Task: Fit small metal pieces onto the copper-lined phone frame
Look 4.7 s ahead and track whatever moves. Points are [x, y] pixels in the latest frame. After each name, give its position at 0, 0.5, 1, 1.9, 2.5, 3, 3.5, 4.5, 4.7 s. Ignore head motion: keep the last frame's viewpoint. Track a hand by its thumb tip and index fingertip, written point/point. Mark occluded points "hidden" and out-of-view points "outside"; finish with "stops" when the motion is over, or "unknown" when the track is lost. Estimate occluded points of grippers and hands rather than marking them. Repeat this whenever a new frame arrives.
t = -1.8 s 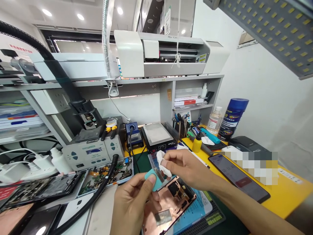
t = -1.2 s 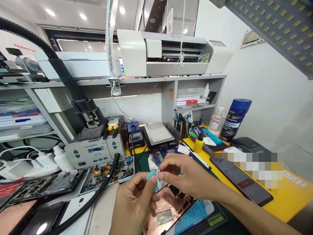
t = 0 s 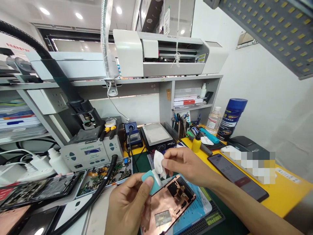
teal-handled scraper blade: [152, 181] [152, 180] [155, 182] [153, 184] [151, 180] [146, 177] [143, 174] [140, 181] [140, 181]
white wiping cloth: [159, 164] [160, 167] [160, 173] [159, 171] [172, 167] stops
small yellow bottle with black nozzle: [196, 145] [196, 145] [196, 145] [196, 145] [196, 145] [196, 145] [198, 147] [168, 162] [168, 162]
left hand: [156, 177]/[155, 187] [157, 176]/[157, 179] [160, 179]/[158, 180] [158, 179]/[157, 180] [152, 175]/[151, 175] unknown
right hand: [160, 165]/[164, 169] [160, 172]/[165, 176] [162, 178]/[165, 183] [161, 176]/[162, 182] [181, 148]/[185, 148] [216, 138]/[205, 141] [199, 144]/[205, 142] [175, 166]/[168, 160] [175, 164]/[170, 161]

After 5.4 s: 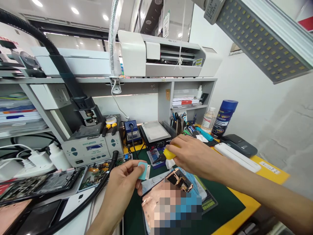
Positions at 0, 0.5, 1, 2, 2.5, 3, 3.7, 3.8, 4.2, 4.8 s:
teal-handled scraper blade: [144, 171] [143, 171] [143, 169] [142, 169] [145, 168] [144, 167] [145, 167] [146, 165] [142, 164] [144, 165]
white wiping cloth: [170, 163] [170, 163] [170, 163] [170, 163] [169, 153] [174, 147] [180, 150] [176, 146] [153, 168] [151, 168]
small yellow bottle with black nozzle: [168, 154] [166, 161] [173, 151] [187, 142] [194, 138] stops
left hand: [147, 163]/[149, 165] [147, 162]/[148, 164] [145, 162]/[144, 163] [144, 164]/[140, 164] [149, 161]/[145, 165] stops
right hand: [175, 156]/[171, 154] [174, 162]/[171, 161] [177, 156]/[173, 150] [184, 147]/[187, 149] [174, 152]/[173, 150] [176, 146]/[167, 145] [179, 144]/[181, 144] [175, 143]/[176, 145] [152, 167]/[158, 165] [153, 165]/[158, 171]

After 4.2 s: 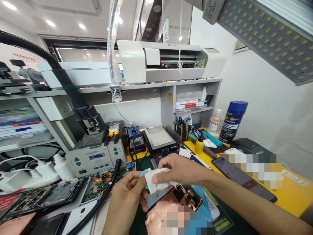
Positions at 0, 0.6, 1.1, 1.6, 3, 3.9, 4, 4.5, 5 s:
teal-handled scraper blade: [144, 176] [146, 178] [147, 177] [147, 178] [154, 184] [154, 186] [155, 186] [155, 185] [151, 183]
white wiping cloth: [156, 180] [154, 180] [156, 183] [156, 180] [159, 180] [162, 169] [162, 170] [160, 174] [160, 172]
left hand: [151, 172]/[149, 177] [153, 174]/[150, 178] [153, 175]/[151, 175] [153, 175]/[152, 187] [158, 179]/[158, 190] [158, 181]/[157, 194] [159, 181]/[157, 195] [159, 178]/[158, 192] [153, 177]/[155, 188]
right hand: [154, 182]/[161, 178] [156, 178]/[162, 184] [151, 181]/[159, 182] [156, 171]/[163, 180] [155, 178]/[159, 182] [159, 160]/[164, 174] [158, 163]/[164, 177] [157, 174]/[164, 177] [157, 173]/[163, 179]

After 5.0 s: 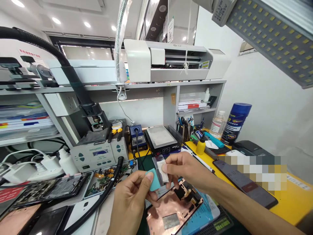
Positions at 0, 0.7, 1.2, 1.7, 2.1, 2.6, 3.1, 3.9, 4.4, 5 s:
teal-handled scraper blade: [155, 180] [156, 184] [154, 180] [157, 184] [155, 182] [155, 181] [152, 176] [150, 173] [153, 176] [153, 174]
white wiping cloth: [163, 170] [160, 177] [165, 165] [161, 176] [160, 176] [163, 163] [161, 185] [164, 171] [164, 176] [165, 177]
left hand: [156, 174]/[158, 185] [161, 177]/[160, 188] [156, 174]/[158, 187] [160, 178]/[161, 188] [160, 177]/[159, 185] [159, 176]/[158, 187] [154, 172]/[155, 180] [150, 170]/[152, 177] [152, 170]/[155, 180] [153, 171]/[153, 180]
right hand: [160, 170]/[165, 177] [161, 173]/[167, 181] [165, 156]/[168, 167] [158, 172]/[166, 179] [161, 174]/[166, 179] [161, 159]/[169, 171] [158, 175]/[168, 183] [170, 163]/[168, 176] [168, 166]/[165, 178] [170, 177]/[165, 185]

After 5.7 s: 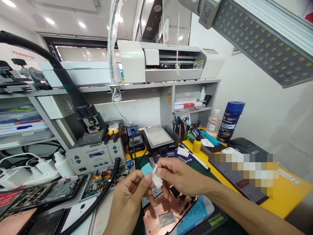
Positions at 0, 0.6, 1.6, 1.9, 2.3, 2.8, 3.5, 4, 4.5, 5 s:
teal-handled scraper blade: [148, 170] [147, 171] [149, 170] [150, 169] [151, 169] [153, 172] [148, 175] [146, 172] [149, 175] [152, 180]
white wiping cloth: [156, 178] [156, 177] [162, 170] [162, 170] [164, 171] [163, 174] [157, 182] [162, 169] [162, 175] [160, 181]
left hand: [154, 174]/[152, 185] [152, 176]/[151, 186] [150, 172]/[154, 183] [151, 174]/[153, 183] [151, 173]/[153, 184] [154, 174]/[155, 183] [153, 176]/[154, 180] [149, 172]/[148, 185] [153, 175]/[150, 190] [157, 180]/[155, 193]
right hand: [153, 172]/[160, 179] [157, 172]/[164, 179] [163, 166]/[171, 175] [163, 165]/[172, 174] [165, 165]/[175, 173] [163, 170]/[174, 177] [157, 177]/[165, 183] [166, 162]/[174, 173] [163, 172]/[170, 184] [157, 186]/[159, 180]

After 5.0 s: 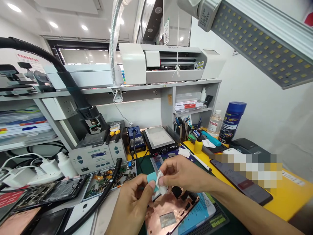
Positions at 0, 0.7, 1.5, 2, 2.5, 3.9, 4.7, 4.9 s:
teal-handled scraper blade: [153, 180] [153, 182] [156, 181] [155, 179] [154, 177] [149, 173] [150, 176] [148, 174]
white wiping cloth: [161, 182] [160, 182] [170, 174] [169, 180] [165, 183] [162, 165] [156, 175] [176, 145]
left hand: [157, 180]/[156, 194] [159, 182]/[156, 198] [142, 189]/[152, 177] [143, 187]/[152, 175] [150, 179]/[150, 171] [152, 172]/[149, 176] [154, 176]/[151, 180] [152, 173]/[147, 176]
right hand: [157, 187]/[160, 181] [157, 170]/[168, 182] [168, 160]/[172, 176] [170, 163]/[169, 178] [162, 173]/[165, 185] [161, 158]/[156, 169] [161, 169]/[162, 178] [179, 137]/[178, 144]

